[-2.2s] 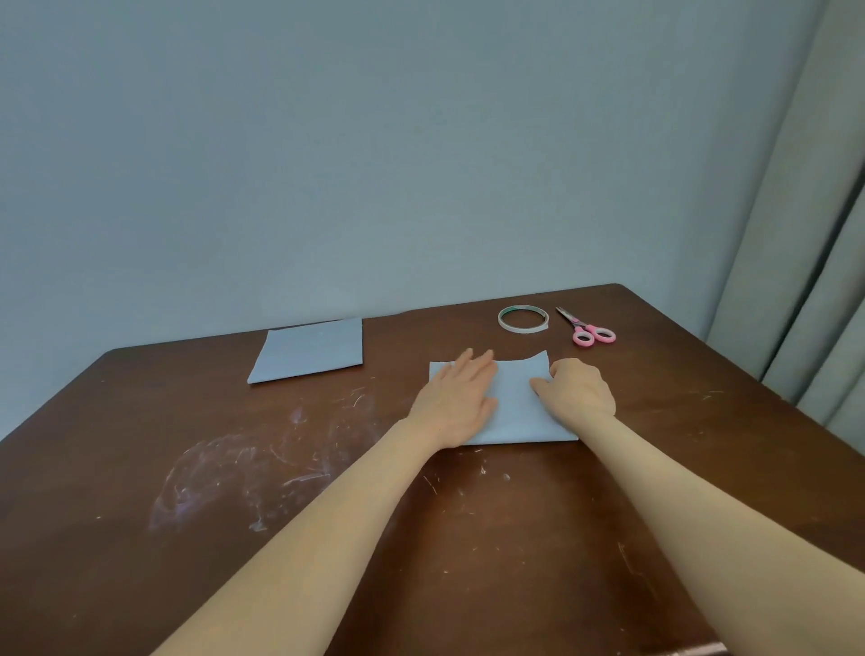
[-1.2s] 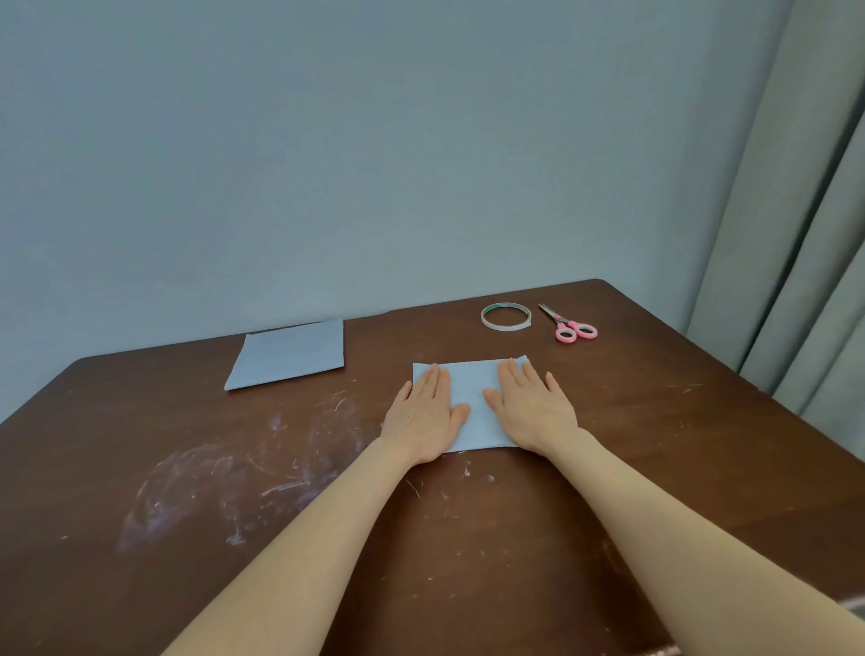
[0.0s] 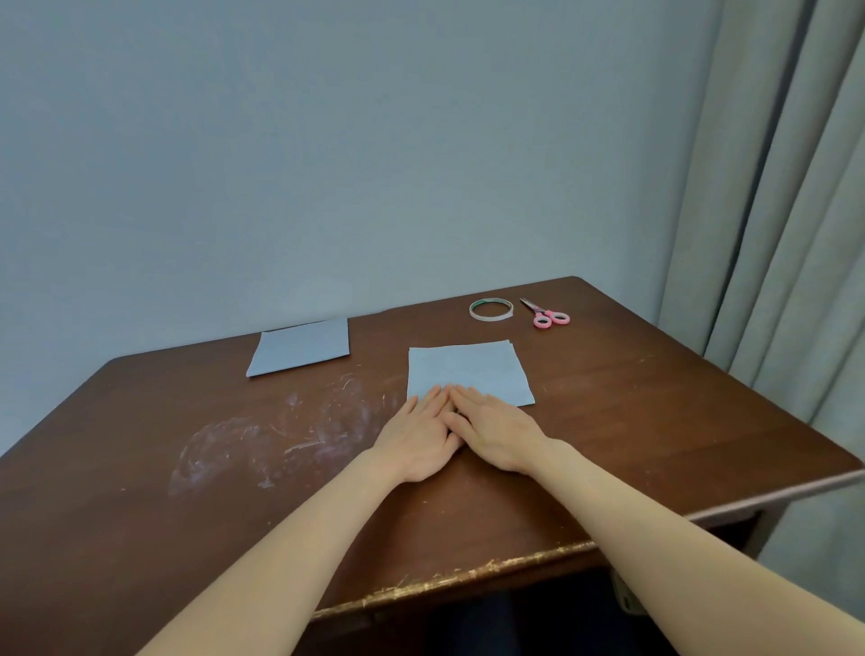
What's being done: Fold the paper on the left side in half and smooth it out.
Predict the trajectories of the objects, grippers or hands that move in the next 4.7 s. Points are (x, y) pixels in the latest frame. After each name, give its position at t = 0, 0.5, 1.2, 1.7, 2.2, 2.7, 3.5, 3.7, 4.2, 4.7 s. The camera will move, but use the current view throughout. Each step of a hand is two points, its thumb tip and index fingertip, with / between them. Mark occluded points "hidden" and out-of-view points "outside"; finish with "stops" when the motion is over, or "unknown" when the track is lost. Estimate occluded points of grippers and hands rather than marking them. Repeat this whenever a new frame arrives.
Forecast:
left hand: (462, 422)/(459, 385) (460, 439)/(432, 394) (468, 438)/(446, 394) (464, 386)/(461, 358) (462, 371)/(456, 345) (462, 371)/(456, 345) (449, 358)/(436, 323) (444, 356)/(436, 329) (433, 359)/(431, 351) (423, 366)/(438, 368)
right hand: (446, 413)/(449, 384) (493, 419)/(506, 385) (486, 416)/(492, 390) (476, 361)/(475, 340) (470, 366)/(466, 343) (470, 367)/(465, 343) (483, 357)/(490, 320) (481, 358)/(483, 320) (510, 337)/(501, 334) (542, 349)/(516, 348)

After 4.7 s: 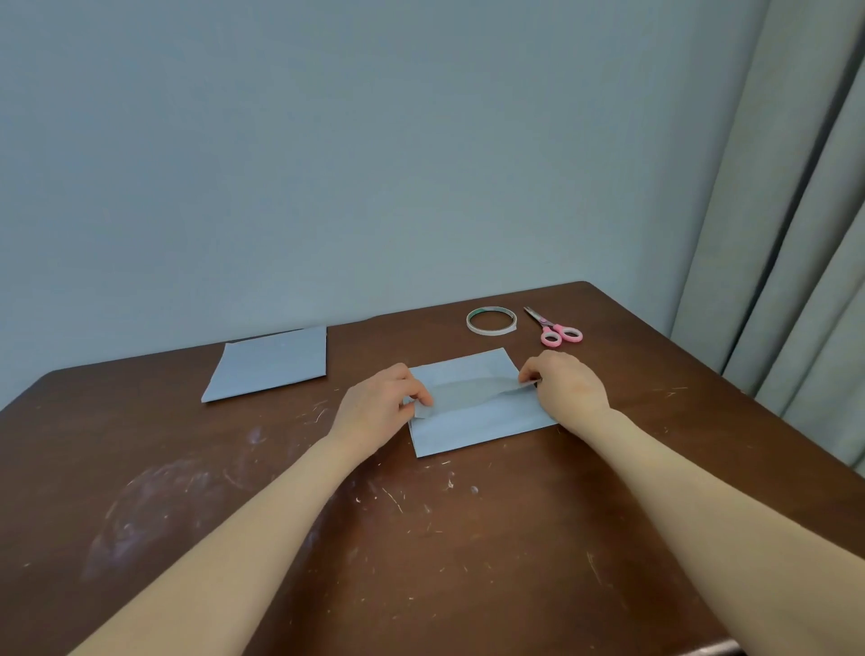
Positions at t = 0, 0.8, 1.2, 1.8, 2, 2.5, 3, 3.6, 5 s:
left hand: (412, 397)/(430, 399) (473, 415)/(468, 373) (468, 412)/(478, 377) (462, 417)/(459, 380) (461, 419)/(458, 382) (417, 380)/(423, 354) (439, 412)/(440, 368) (447, 415)/(450, 385) (445, 399)/(435, 381)
right hand: (554, 377)/(522, 373) (487, 390)/(481, 368) (481, 387)/(472, 366) (492, 394)/(489, 376) (507, 390)/(507, 392) (535, 371)/(526, 354) (484, 388)/(482, 361) (485, 393)/(484, 374) (496, 389)/(509, 396)

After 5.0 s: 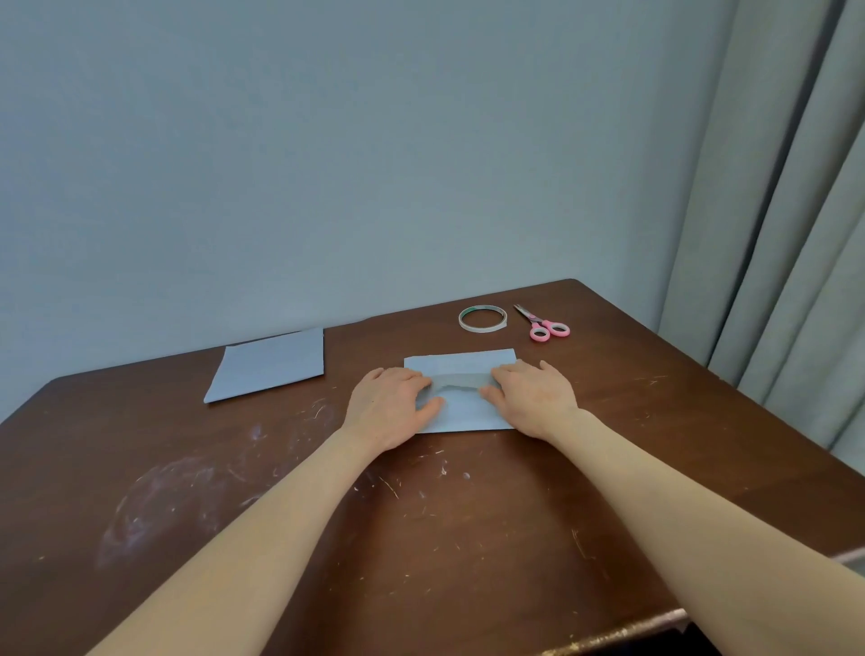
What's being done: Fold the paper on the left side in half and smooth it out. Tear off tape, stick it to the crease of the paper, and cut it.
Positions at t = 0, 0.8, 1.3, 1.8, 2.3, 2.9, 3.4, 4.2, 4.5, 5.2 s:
light blue folded paper: (464, 391) (468, 391) (470, 393) (468, 391) (478, 399) (484, 394) stops
thin white tape roll: (482, 319) (482, 319) (482, 319) (482, 319) (481, 316) (486, 291) (521, 337) (521, 338) (499, 332) (484, 322)
left hand: (437, 392)/(428, 376) (430, 358)/(447, 371) (420, 358)/(432, 372) (421, 356)/(434, 357) (478, 370)/(490, 359) (475, 368)/(483, 367) (470, 397)/(468, 371) (460, 372)/(460, 337) (490, 348)/(487, 352) (470, 310)/(468, 303)
right hand: (486, 382)/(499, 389) (532, 342)/(512, 325) (474, 355)/(466, 359) (503, 350)/(495, 340) (492, 319)/(493, 310) (497, 293)/(490, 298) (532, 340)/(519, 334) (536, 328)/(525, 331) (518, 314)/(510, 323) (487, 314)/(480, 335)

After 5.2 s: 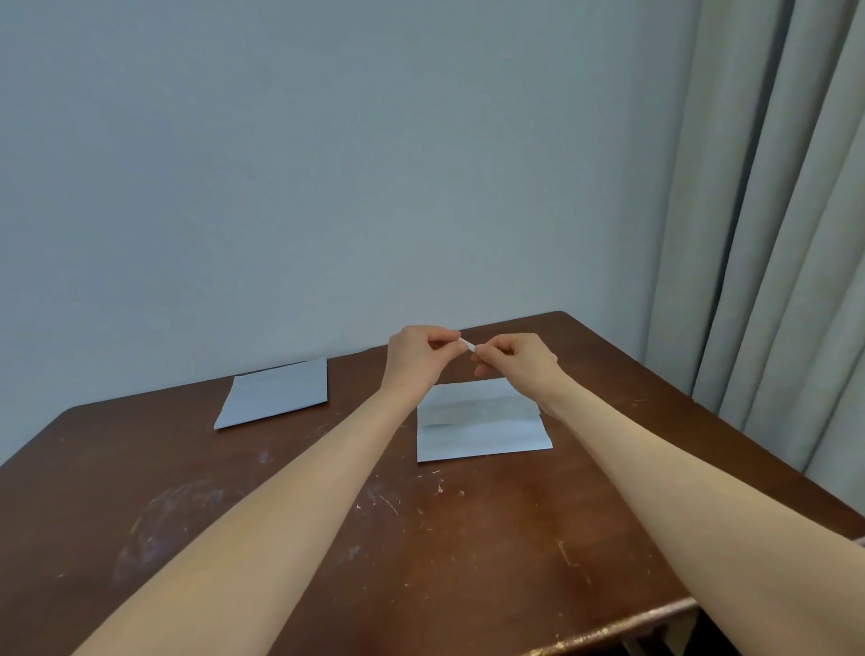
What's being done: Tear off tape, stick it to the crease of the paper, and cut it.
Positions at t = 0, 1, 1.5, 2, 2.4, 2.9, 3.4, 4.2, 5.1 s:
light blue folded paper: (478, 419) (478, 419) (478, 419) (478, 419) (478, 419) (478, 419) (478, 419) (478, 415) (448, 417)
thin white tape roll: (476, 350) (542, 379) (561, 382) (552, 386) (546, 391) hidden hidden hidden hidden
left hand: (463, 340)/(461, 334) (429, 368)/(424, 375) (430, 386)/(426, 392) (421, 395)/(414, 402) (420, 403)/(417, 412) (420, 416)/(416, 426) (428, 400)/(439, 384) (503, 438)/(502, 400) (495, 432)/(495, 399)
right hand: (478, 343)/(472, 362) (529, 352)/(527, 369) (539, 359)/(549, 372) (540, 371)/(548, 372) (538, 371)/(540, 374) (535, 378)/(528, 379) (537, 381)/(527, 381) (546, 386)/(534, 376) (522, 392)/(527, 386)

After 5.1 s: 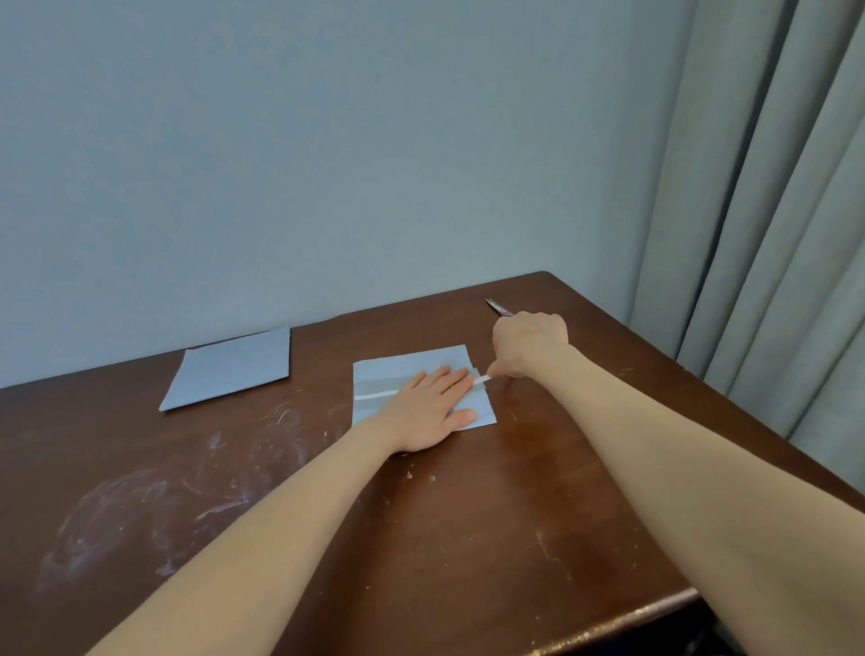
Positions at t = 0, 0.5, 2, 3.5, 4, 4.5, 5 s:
light blue folded paper: (419, 392) (399, 393) stops
thin white tape roll: hidden hidden (494, 339) (476, 328) (474, 326) (469, 325) (461, 328)
pink-handled scissors: (503, 311) (503, 311) (519, 326) (480, 403) (476, 403) (479, 402) (498, 396)
left hand: (471, 408)/(471, 371) (453, 407)/(461, 376) (470, 340)/(474, 327) (462, 333)/(457, 332) (460, 332)/(455, 330) (452, 330)/(455, 335) (444, 330)/(447, 338)
right hand: (501, 363)/(506, 355) (479, 360)/(482, 355) (519, 333)/(537, 323) (461, 404)/(484, 417) (462, 408)/(479, 418) (466, 405)/(475, 420) (493, 402)/(491, 412)

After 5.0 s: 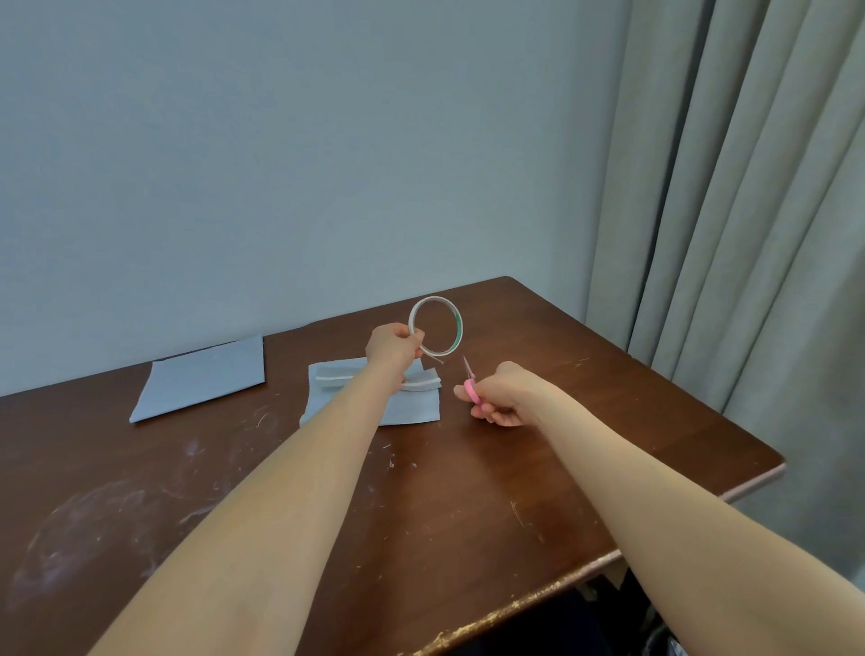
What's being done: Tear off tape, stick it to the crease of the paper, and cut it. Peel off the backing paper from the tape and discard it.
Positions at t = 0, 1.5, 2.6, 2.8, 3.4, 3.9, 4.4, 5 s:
light blue folded paper: (370, 392) (370, 392) (426, 405) stops
thin white tape roll: (435, 326) (464, 317) stops
pink-handled scissors: (472, 387) (473, 319) stops
left hand: (419, 330)/(422, 337) (453, 325)/(448, 318) (393, 385)/(389, 375) (381, 394)/(376, 385) (374, 409)/(362, 396) (360, 401)/(350, 391) (359, 420)/(347, 399) (368, 405)/(352, 394)
right hand: (467, 393)/(466, 402) (470, 326)/(478, 327) (457, 384)/(463, 374) (454, 377)/(456, 379) (447, 371)/(472, 384) (455, 362)/(474, 358) (377, 400)/(371, 402) (369, 394)/(362, 397)

